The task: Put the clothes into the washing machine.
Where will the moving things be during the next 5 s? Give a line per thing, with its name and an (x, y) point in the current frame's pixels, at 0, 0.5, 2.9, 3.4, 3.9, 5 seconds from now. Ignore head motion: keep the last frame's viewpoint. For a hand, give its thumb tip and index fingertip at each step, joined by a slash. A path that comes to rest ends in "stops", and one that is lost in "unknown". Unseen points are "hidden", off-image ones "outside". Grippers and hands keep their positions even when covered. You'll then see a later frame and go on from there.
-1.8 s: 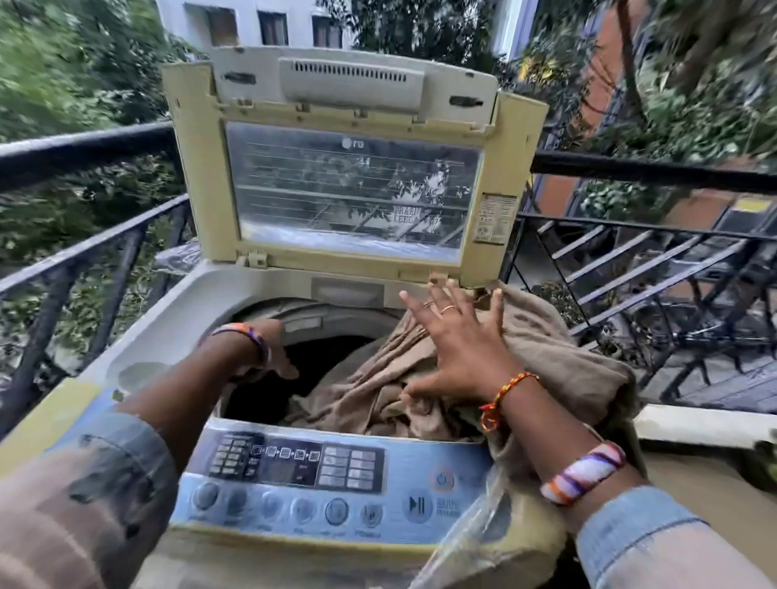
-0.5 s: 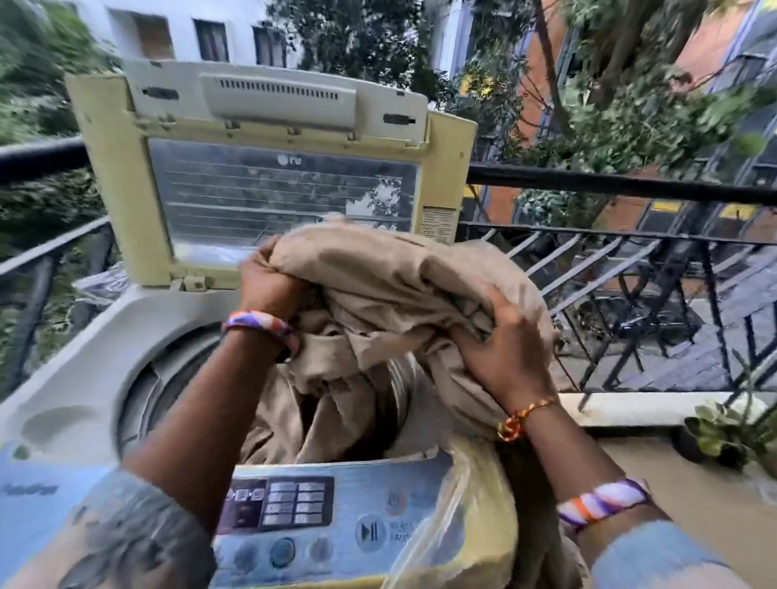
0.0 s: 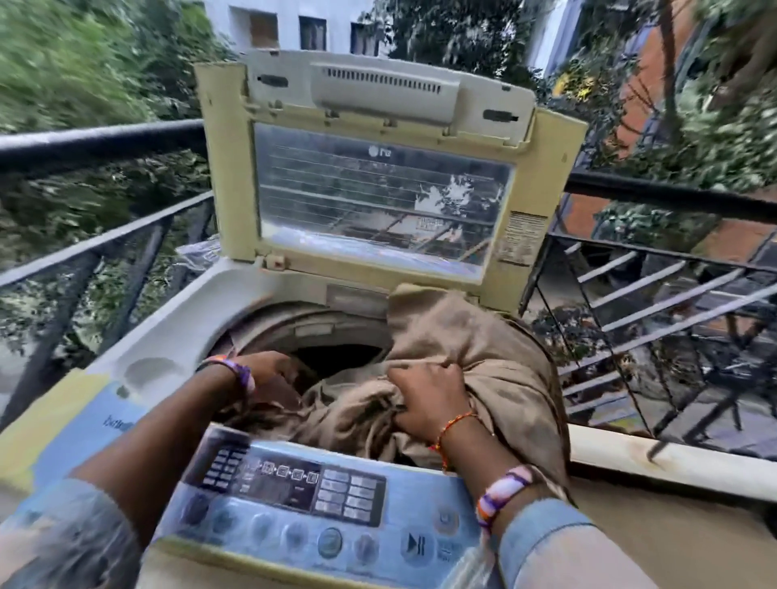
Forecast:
beige-brown cloth: (443, 383) (423, 377) hidden hidden (340, 303) (356, 286)
yellow washing machine lid with window: (379, 182) (379, 182) hidden hidden (322, 161) (340, 153)
left hand: (301, 409)/(295, 397) (394, 407)/(395, 316) unknown
right hand: (397, 405)/(393, 381) (447, 377)/(478, 298) unknown

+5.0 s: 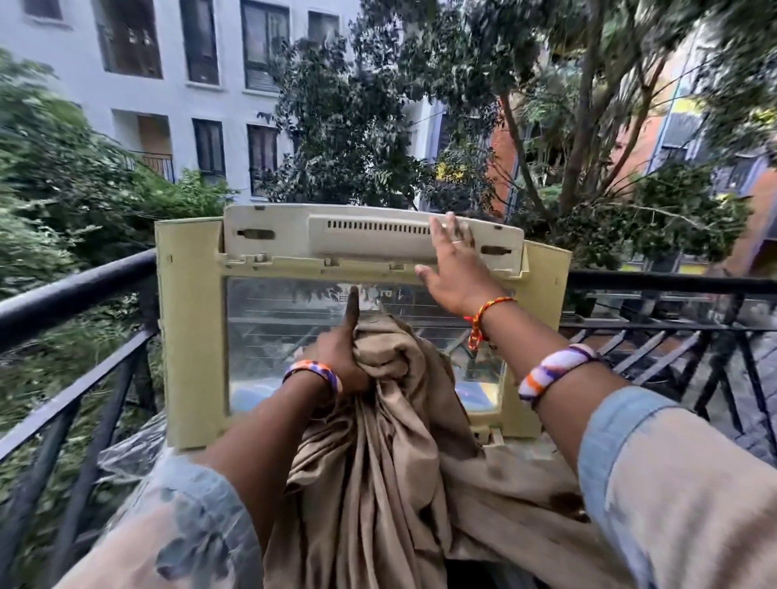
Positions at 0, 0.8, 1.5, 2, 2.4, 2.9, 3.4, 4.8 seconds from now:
beige-brown cloth: (388, 461) (386, 460) (390, 475) (400, 540) (424, 583) (415, 544) outside outside
yellow washing machine lid with window: (362, 313) (361, 311) (362, 316) (371, 328) (371, 328) (371, 328) (371, 328) (356, 324)
left hand: (376, 372)/(356, 281) (373, 371)/(353, 281) (380, 386)/(345, 299) (448, 486)/(441, 399) (489, 553)/(481, 437) (487, 578)/(439, 397) (346, 568)/(361, 491) (345, 367)/(340, 294)
right hand: (420, 263)/(434, 209) (425, 280)/(431, 214) (448, 282)/(448, 205) (547, 539)/(558, 409) (580, 541)/(566, 491) (486, 443)/(467, 421) (403, 540)/(393, 511) (420, 457)/(417, 439)

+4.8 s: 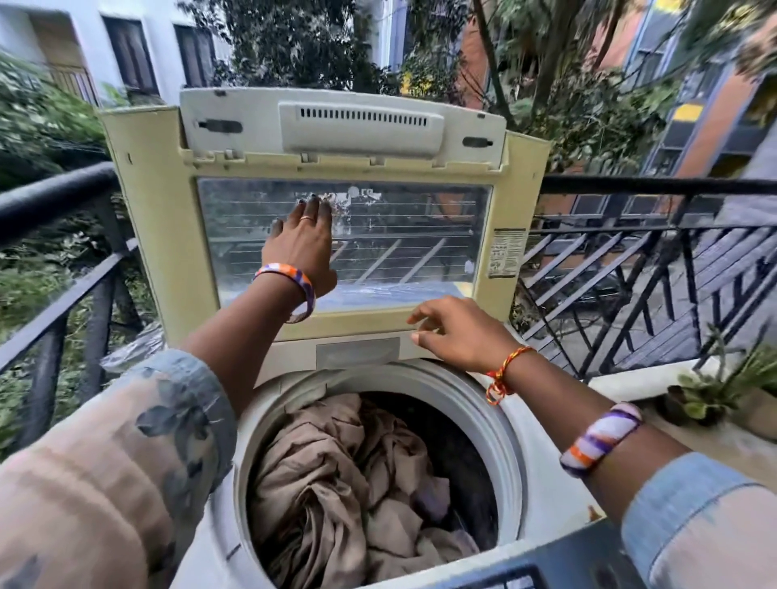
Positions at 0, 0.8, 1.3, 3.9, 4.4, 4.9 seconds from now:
light grey cloth: hidden hidden (680, 522) (694, 485) (662, 455) (744, 355)
left hand: (333, 265)/(322, 193) (394, 312)/(404, 276) (562, 341)/(568, 307) (610, 466)/(581, 428) (642, 384)/(624, 385) (685, 265)/(719, 289)
right hand: (410, 333)/(405, 321) (430, 326)/(421, 311) (573, 324)/(561, 318) (689, 403)/(692, 405) (738, 380)/(703, 366) (736, 384)/(723, 364)

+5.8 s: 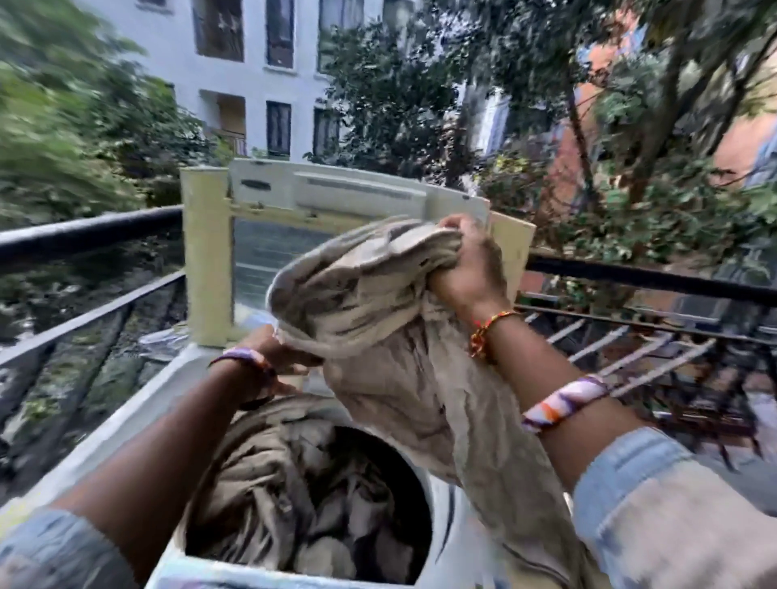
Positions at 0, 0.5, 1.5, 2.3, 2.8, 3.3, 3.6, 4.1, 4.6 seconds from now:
light grey cloth: (401, 340) (296, 421) (387, 477) (446, 428) (275, 402) (268, 471) (348, 487) (391, 495) (450, 432)
left hand: (301, 357)/(305, 359) (205, 363)/(201, 361) (403, 523)/(431, 414) (456, 354)/(447, 333) (244, 407)/(223, 412) (223, 471)/(258, 399) (356, 491)/(407, 390) (453, 469)/(465, 450) (439, 362)/(474, 335)
right hand: (421, 255)/(427, 230) (300, 385)/(305, 342) (460, 513)/(468, 441) (540, 462)/(536, 437) (353, 313)/(352, 306) (321, 430)/(331, 374) (424, 454)/(423, 389) outside/(529, 479) (511, 456)/(518, 452)

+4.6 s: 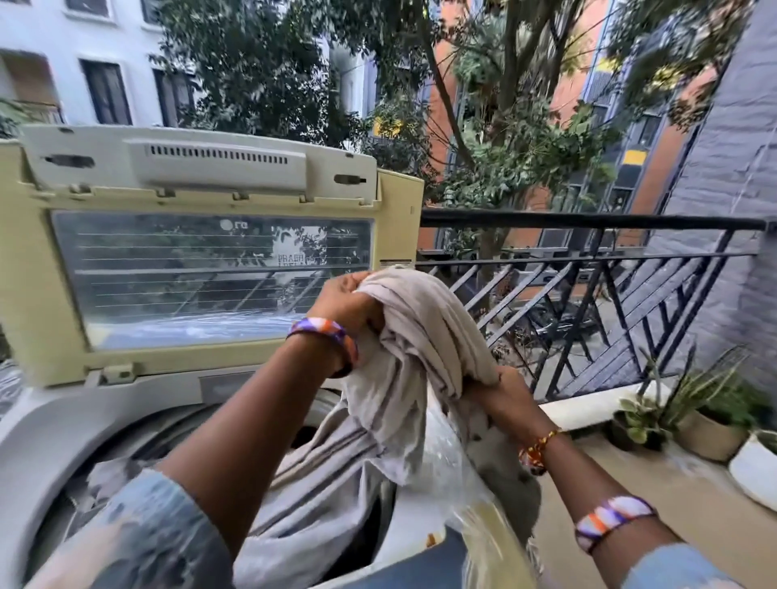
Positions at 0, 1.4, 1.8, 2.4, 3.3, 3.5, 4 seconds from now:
light grey cloth: (395, 389) (256, 439) (230, 415) (189, 468) (262, 540) (270, 541) (277, 555)
left hand: (373, 322)/(404, 286) (180, 390)/(189, 370) (267, 382)/(258, 321) (191, 405)/(179, 343) (250, 545)/(288, 471) (288, 540)/(312, 477) (275, 527)/(288, 493)
right hand: (454, 395)/(459, 389) (404, 393)/(390, 381) (271, 276)/(255, 265) (301, 418)/(320, 336) (303, 476)/(297, 430) (326, 469)/(321, 428) (352, 473)/(348, 444)

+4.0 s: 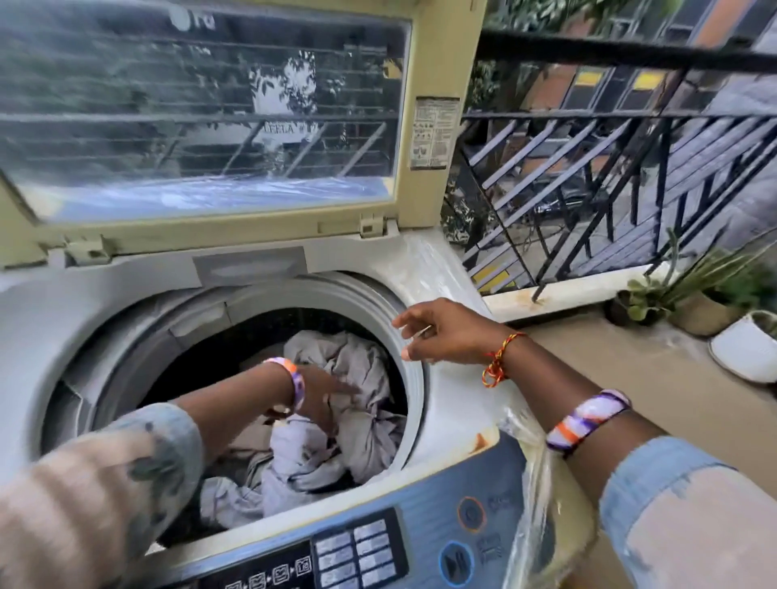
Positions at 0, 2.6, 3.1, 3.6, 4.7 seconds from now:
light grey cloth: (322, 425) hidden hidden (370, 386) (370, 386)
white cloth with brown stripes: hidden hidden hidden (583, 370) (734, 224)

